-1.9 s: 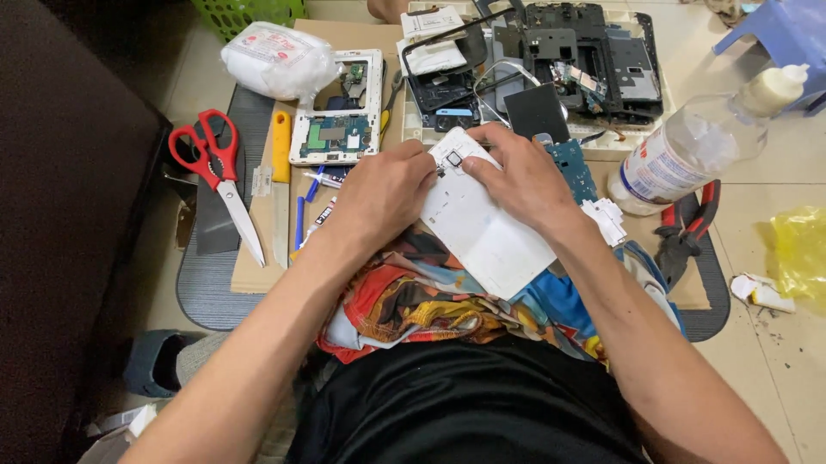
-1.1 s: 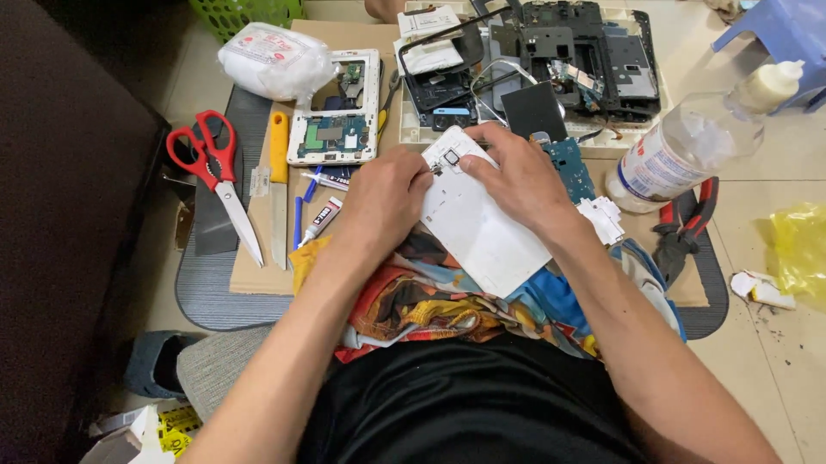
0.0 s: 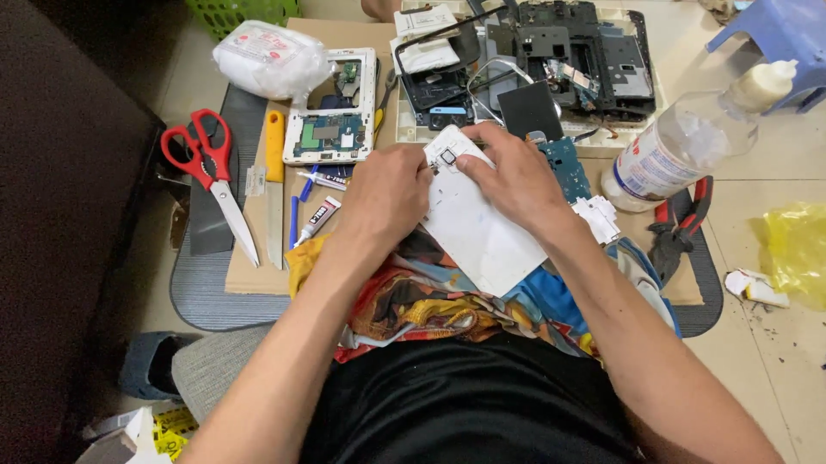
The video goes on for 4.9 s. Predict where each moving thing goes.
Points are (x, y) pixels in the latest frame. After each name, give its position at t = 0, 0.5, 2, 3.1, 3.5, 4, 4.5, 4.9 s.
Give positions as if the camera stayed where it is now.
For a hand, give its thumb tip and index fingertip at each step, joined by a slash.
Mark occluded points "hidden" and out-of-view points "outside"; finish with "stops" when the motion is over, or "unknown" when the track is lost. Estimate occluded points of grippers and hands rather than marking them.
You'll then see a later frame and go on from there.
white tablet back cover: (479, 211) (478, 211) (476, 213) (475, 199) (486, 102) (486, 182) (493, 186) (493, 186)
metal tweezers: (427, 166) hidden (408, 177) (346, 166) (348, 155) (373, 201) (371, 210) (378, 209)
left hand: (423, 169)/(420, 178) (422, 167)/(416, 173) (416, 178)/(410, 182) (363, 149)/(372, 154) (353, 150)/(360, 161) (396, 184)/(398, 186) (384, 199)/(377, 196) (393, 205)/(384, 211)
right hand: (466, 157)/(463, 134) (465, 156)/(461, 133) (464, 157)/(462, 134) (464, 164)/(465, 126) (495, 114)/(461, 78) (438, 215)/(435, 186) (445, 195)/(444, 189) (444, 195)/(444, 190)

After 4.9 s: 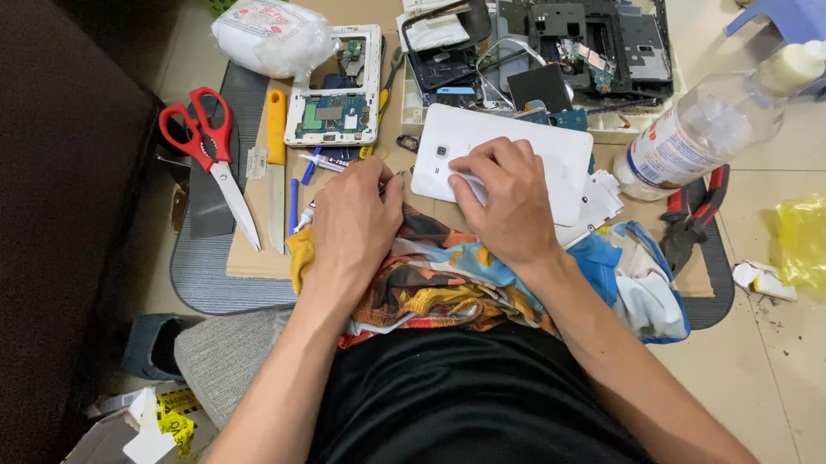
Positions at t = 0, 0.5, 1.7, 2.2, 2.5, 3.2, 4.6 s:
metal tweezers: (383, 188) (413, 197) (418, 183) (432, 177) stops
left hand: (399, 184)/(389, 190) (436, 191)/(431, 196) (427, 175)/(423, 185) (432, 184)/(421, 194) (432, 182)/(419, 191) (433, 185)/(420, 196) (433, 173)/(423, 186)
right hand: (452, 174)/(451, 169) (444, 179)/(449, 176) (435, 183)/(463, 134) (435, 188)/(463, 137) stops

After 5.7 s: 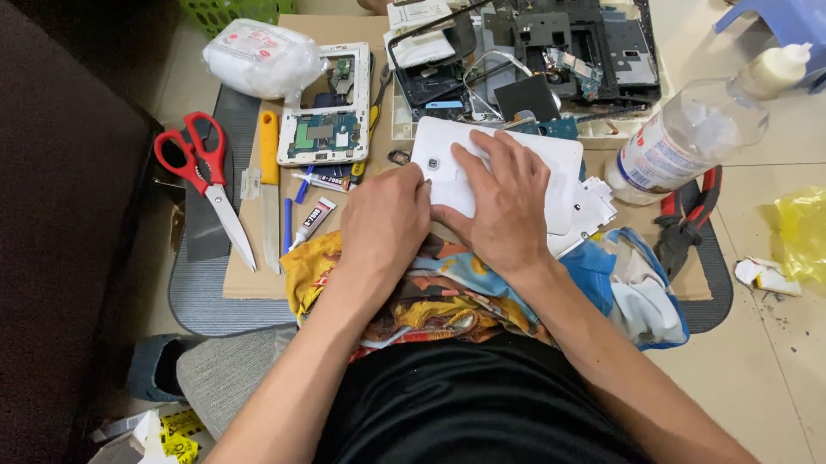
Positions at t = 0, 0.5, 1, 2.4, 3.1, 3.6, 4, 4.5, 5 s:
metal tweezers: hidden (412, 209) (416, 199) (425, 189) (419, 189) (402, 182) stops
left hand: (426, 186)/(417, 197) (432, 201)/(427, 207) (423, 206)/(419, 191) (425, 196)/(421, 191) (424, 186)/(425, 190) (389, 187)/(410, 175) (410, 189)/(415, 176) (417, 174)/(421, 172) (419, 182)/(423, 178)
right hand: (428, 204)/(454, 149) (434, 198)/(435, 189) (445, 186)/(446, 189) stops

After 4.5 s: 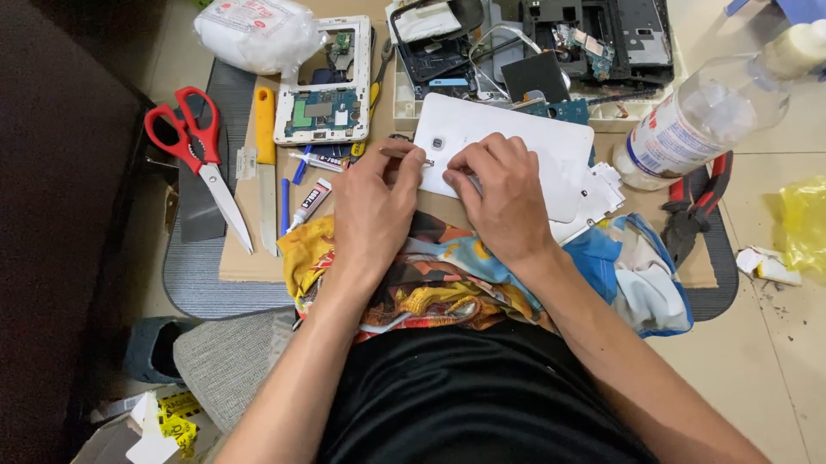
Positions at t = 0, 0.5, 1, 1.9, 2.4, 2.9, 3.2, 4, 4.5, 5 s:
metal tweezers: (408, 161) (407, 166) (406, 164) (403, 170) (409, 169) (416, 160) (387, 148) (403, 163) (395, 149) (403, 162)
left hand: (417, 155)/(421, 153) (419, 162)/(424, 158) (419, 157)/(426, 152) (416, 163)/(418, 152) (422, 177)/(420, 155) (430, 170)/(424, 158) (411, 154)/(402, 143) (429, 162)/(427, 160) (423, 153)/(419, 160) (425, 162)/(425, 158)

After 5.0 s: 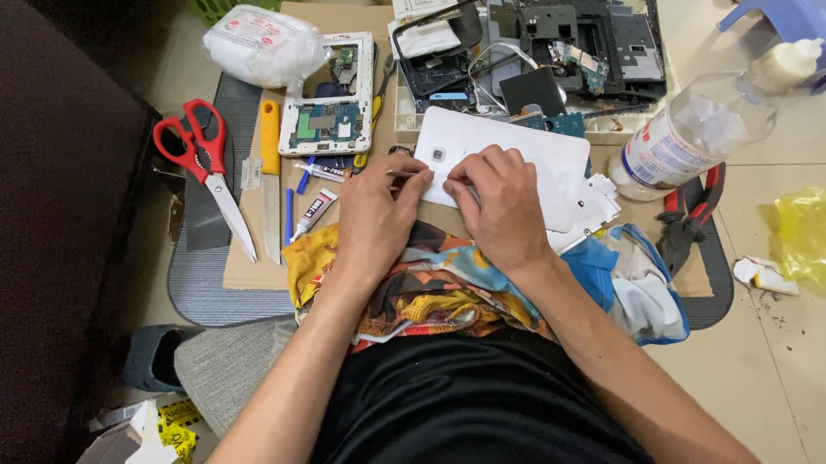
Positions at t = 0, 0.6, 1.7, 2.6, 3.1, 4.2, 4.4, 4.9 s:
white tablet back cover: (499, 169) (500, 169) (501, 170) (499, 171) (498, 167) (476, 199) stops
metal tweezers: (404, 174) (410, 179) (408, 172) (388, 161) (398, 135) (361, 154) (374, 165) (395, 172)
left hand: (426, 175)/(425, 171) (433, 179)/(433, 169) (428, 170)/(430, 175) (401, 148)/(402, 171) (418, 141)/(419, 181) (360, 133)/(372, 159) (369, 140)/(384, 164) (403, 156)/(408, 173)
right hand: (446, 179)/(449, 181) (447, 178)/(450, 179) (446, 180)/(451, 184) (448, 173)/(458, 184) (469, 164)/(456, 147) (467, 136)/(482, 135) (435, 161)/(449, 152) (439, 155)/(444, 160)

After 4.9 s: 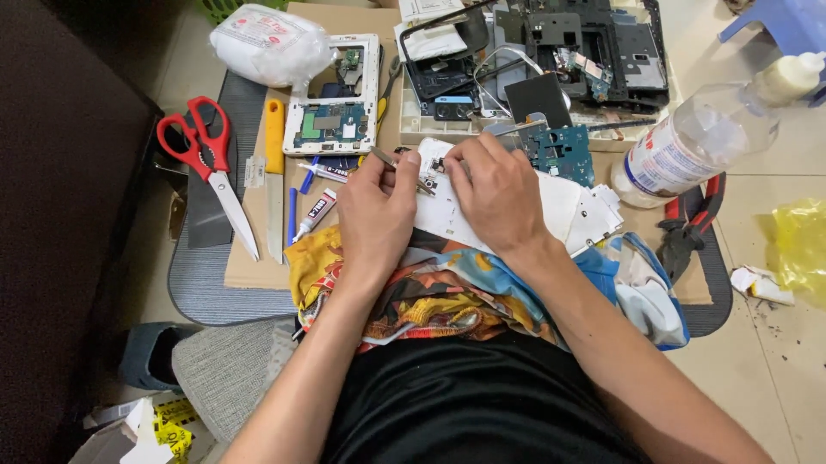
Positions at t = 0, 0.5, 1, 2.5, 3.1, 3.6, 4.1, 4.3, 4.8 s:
metal tweezers: (403, 173) (391, 171) (407, 169) (411, 177) (399, 178) (366, 171) (377, 175) (405, 169) (418, 180)
left hand: (412, 157)/(416, 174) (417, 161)/(409, 160) (419, 153)/(415, 165) (432, 169)/(418, 183) (423, 163)/(420, 176) (380, 160)/(366, 165) (396, 157)/(388, 173) (417, 164)/(416, 178) (432, 164)/(434, 181)
right hand: (447, 157)/(451, 162) (465, 148)/(466, 149) (467, 155)/(467, 148) (481, 157)/(477, 147) (481, 156)/(475, 148) (501, 145)/(475, 138) (473, 147)/(465, 140) (469, 152)/(455, 142) (453, 155)/(449, 151)

